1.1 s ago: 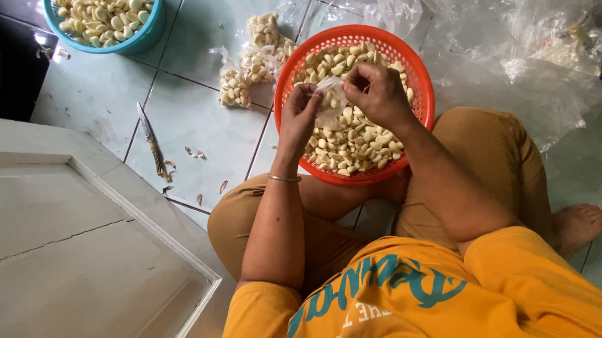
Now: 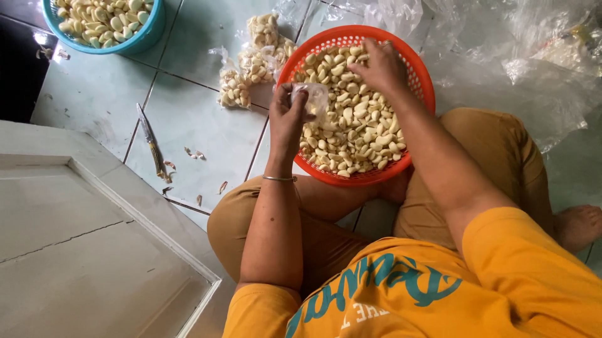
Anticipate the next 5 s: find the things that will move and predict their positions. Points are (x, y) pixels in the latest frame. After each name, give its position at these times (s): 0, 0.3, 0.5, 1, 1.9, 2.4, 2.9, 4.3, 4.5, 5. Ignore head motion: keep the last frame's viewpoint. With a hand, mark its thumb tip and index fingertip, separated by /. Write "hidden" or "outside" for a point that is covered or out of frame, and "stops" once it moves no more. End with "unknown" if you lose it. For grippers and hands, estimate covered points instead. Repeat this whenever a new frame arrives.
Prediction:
small clear plastic bag: (314, 103) (320, 107) (326, 109) (326, 112) (331, 109) (309, 84) (323, 94) (330, 109) (329, 110) (323, 96)
left hand: (304, 92)/(301, 85) (308, 90)/(308, 84) (318, 90)/(316, 85) (314, 90)/(314, 92) (325, 93)/(325, 91) (297, 80)/(297, 77) (311, 85)/(313, 79) (324, 87)/(324, 84) (320, 85)/(322, 85) (311, 84)/(312, 83)
right hand: (349, 69)/(362, 47) (332, 91)/(342, 60) (350, 116)/(340, 100) (322, 104)/(316, 89) (341, 95)/(336, 77) (328, 152)/(326, 141) (334, 155)/(322, 138) (342, 86)/(340, 73) (328, 90)/(325, 73) (342, 77)/(345, 75)

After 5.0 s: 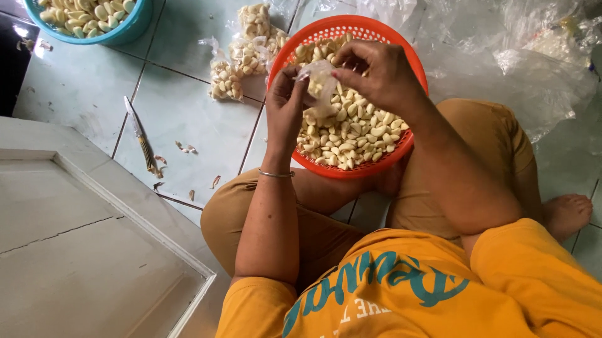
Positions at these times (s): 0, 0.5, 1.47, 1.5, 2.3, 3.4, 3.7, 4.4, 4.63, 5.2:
small clear plastic bag: (319, 89) (316, 93) (315, 94) (316, 95) (320, 90) (323, 97) (319, 101) (320, 89) (322, 90) (316, 101)
right hand: (338, 71)/(341, 68) (337, 136)/(340, 111) (326, 90)/(314, 70) (324, 88)/(313, 69) (351, 75)/(354, 74) (332, 86)/(335, 82) (335, 87)/(318, 92) (338, 145)/(325, 128) (342, 148)/(320, 130) (326, 83)/(315, 78)

